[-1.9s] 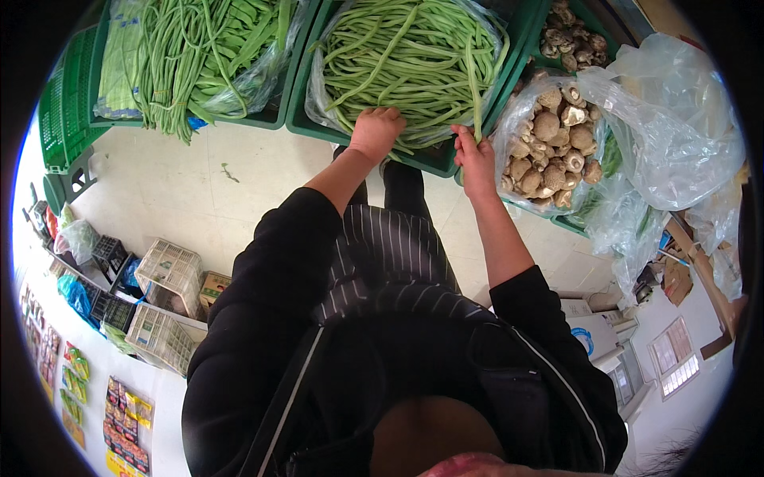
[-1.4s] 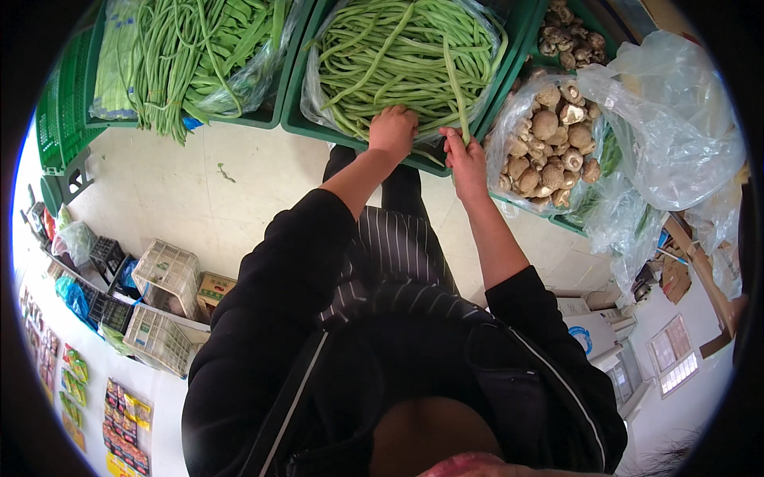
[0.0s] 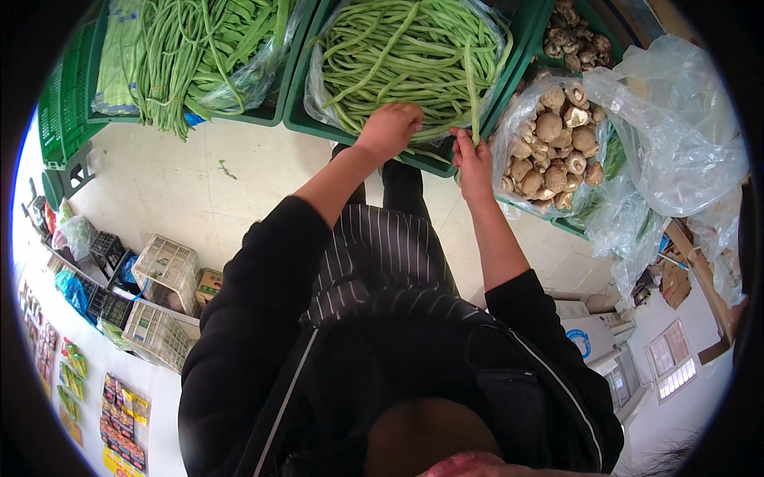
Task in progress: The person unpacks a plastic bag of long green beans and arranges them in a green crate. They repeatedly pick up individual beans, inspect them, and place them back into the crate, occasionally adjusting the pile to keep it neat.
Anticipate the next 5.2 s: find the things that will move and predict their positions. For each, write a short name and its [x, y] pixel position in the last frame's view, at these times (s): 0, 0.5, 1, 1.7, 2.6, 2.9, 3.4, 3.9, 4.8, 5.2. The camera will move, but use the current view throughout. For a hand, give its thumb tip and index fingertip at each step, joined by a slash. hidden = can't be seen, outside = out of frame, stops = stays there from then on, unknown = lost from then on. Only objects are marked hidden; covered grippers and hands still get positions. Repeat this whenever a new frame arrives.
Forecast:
long pale green bean: [473, 93] [440, 81] [378, 99] hidden hidden hidden hidden hidden hidden hidden
left hand: [414, 123]/[418, 120] [272, 181]/[274, 181] [228, 154]/[242, 154] [374, 136]/[382, 121] [346, 54]/[344, 46] [297, 80]/[303, 71] [323, 74]/[336, 73] [379, 137]/[387, 110] [328, 35]/[320, 28] [250, 72]/[250, 72]
right hand: [461, 131]/[450, 132] [439, 128]/[432, 130] [423, 125]/[423, 123] [393, 67]/[382, 56] [400, 79]/[397, 69] [360, 93]/[367, 56] [398, 82]/[388, 74] [455, 1]/outside [417, 96]/[416, 81] [422, 69]/[424, 40]

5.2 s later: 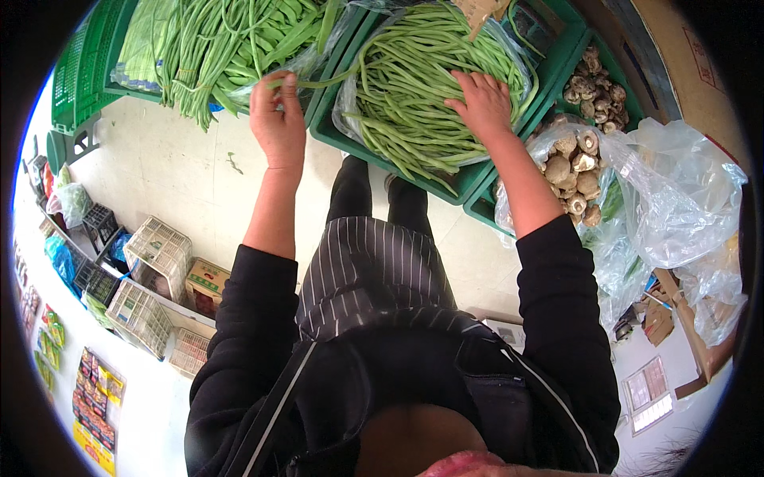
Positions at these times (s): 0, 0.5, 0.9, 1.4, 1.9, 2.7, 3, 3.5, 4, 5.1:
bunch of green beans: [308, 85] [357, 69] [340, 64] [314, 178] [346, 171] [326, 190] [295, 198] [342, 237] [351, 229] [334, 276]
left hand: [292, 77]/[290, 76] [375, 78]/[360, 83] [348, 75]/[347, 81] [317, 153]/[315, 163] [349, 173]/[354, 194] [327, 200]/[337, 216] [293, 215]/[303, 232] [344, 244]/[347, 254] [315, 180]/[350, 179] [301, 244]/[305, 241]
right hand: [450, 99]/[456, 71] [467, 104]/[473, 81] [480, 124]/[487, 100] [430, 134]/[434, 115] [435, 132]/[440, 117] [385, 90]/[387, 87] [387, 99]/[388, 99] [365, 230]/[363, 234] [419, 197]/[399, 193] [405, 291]/[415, 235]

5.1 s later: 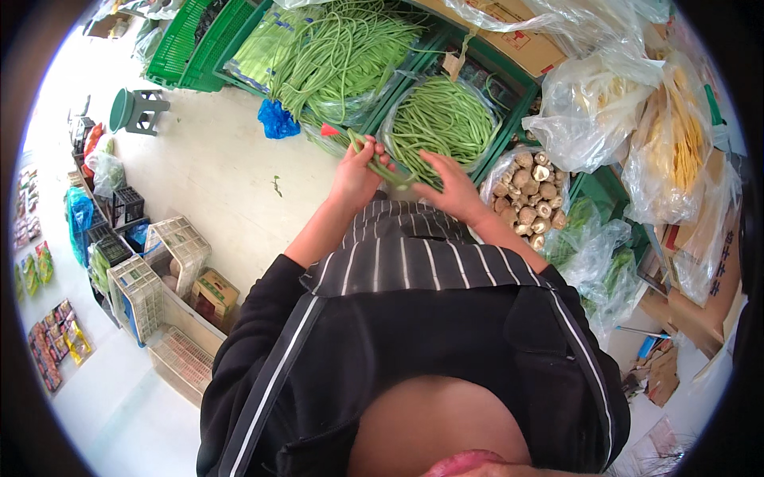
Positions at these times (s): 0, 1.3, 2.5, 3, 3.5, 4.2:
bunch of green beans: [380, 167] [394, 183] [390, 193] [392, 174] [386, 191] [382, 185]
left hand: [369, 141]/[372, 140] [390, 164]/[403, 167] [388, 175]/[390, 179] [376, 159]/[385, 159] [378, 173]/[385, 175] [373, 168]/[380, 173]
right hand: [416, 188]/[423, 153] [453, 133]/[454, 136] [428, 149]/[437, 142] [411, 176]/[411, 172] [443, 136]/[447, 133] [419, 146]/[426, 145]

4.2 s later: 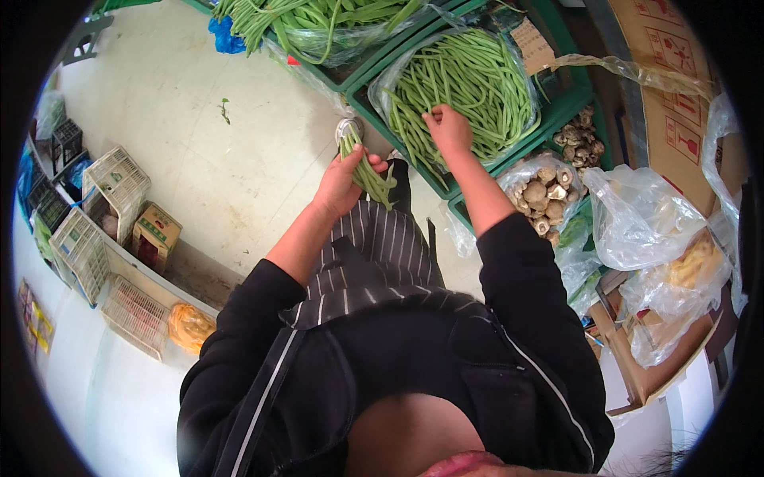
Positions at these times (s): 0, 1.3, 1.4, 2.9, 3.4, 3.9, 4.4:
bunch of green beans: [366, 172] [382, 168] [383, 168] [380, 173] [377, 180] [391, 160] [387, 167]
left hand: [358, 145]/[367, 152] [374, 145]/[384, 147] [375, 144]/[386, 145] [372, 149]/[379, 150] [367, 153]/[375, 158] [383, 134]/[390, 131] [381, 143]/[390, 144]
right hand: [426, 114]/[434, 113] [427, 158]/[430, 148] [418, 172]/[421, 161] [417, 142]/[418, 129] [449, 119]/[455, 109] [421, 161]/[417, 150] [474, 136]/[468, 124]

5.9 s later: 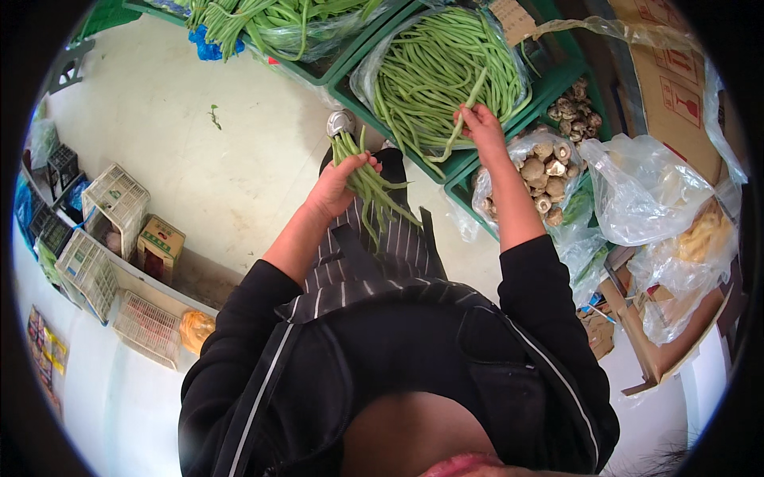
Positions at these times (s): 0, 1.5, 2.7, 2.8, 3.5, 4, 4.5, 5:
bunch of green beans: [365, 181] [358, 186] [351, 176] [349, 179] [369, 169] [366, 167] [372, 181] [362, 174]
left hand: [362, 156]/[367, 154] [353, 160]/[358, 158] [336, 154]/[345, 147] [335, 158]/[342, 152] [355, 147]/[366, 147] [356, 146]/[367, 144] [366, 158]/[376, 159] [376, 164]/[363, 150]
right hand: [462, 108]/[457, 106] [404, 130]/[414, 125] [424, 173]/[425, 163] [412, 145]/[419, 138] [399, 189]/[392, 165] [384, 186]/[393, 169] [374, 210]/[385, 166] [364, 209]/[375, 175]

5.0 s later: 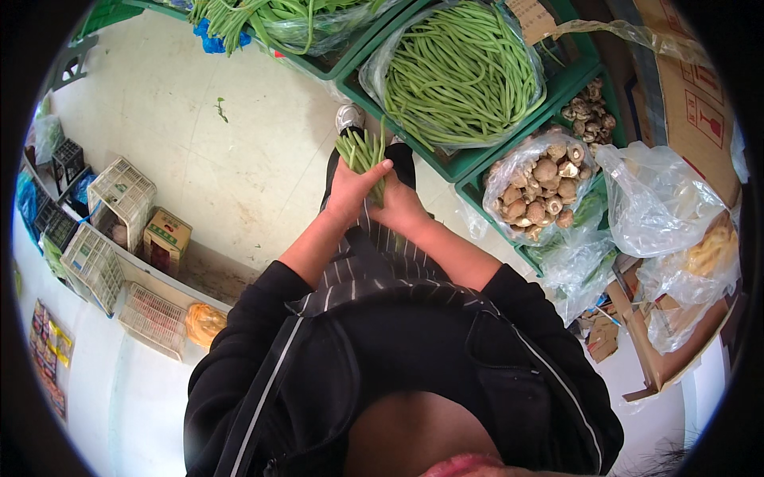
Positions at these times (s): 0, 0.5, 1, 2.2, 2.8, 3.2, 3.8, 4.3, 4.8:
bunch of green beans: [371, 172] [359, 181] [375, 179] [377, 181] [372, 187] [365, 191] [380, 196] [374, 200] [380, 205]
left hand: [385, 162]/[372, 147] [345, 150]/[347, 149] [392, 177]/[385, 159] [375, 154]/[376, 150] [356, 154]/[365, 156] [351, 157]/[359, 159] [379, 170]/[383, 156] [369, 168]/[376, 166] [380, 185]/[388, 176]
right hand: [372, 207]/[384, 172] [420, 142]/[430, 140] [460, 171]/[464, 162] [446, 130]/[453, 121] [403, 134]/[402, 120] [435, 97]/[436, 94] [384, 166]/[380, 147] [414, 132]/[416, 125] [408, 127]/[411, 121]

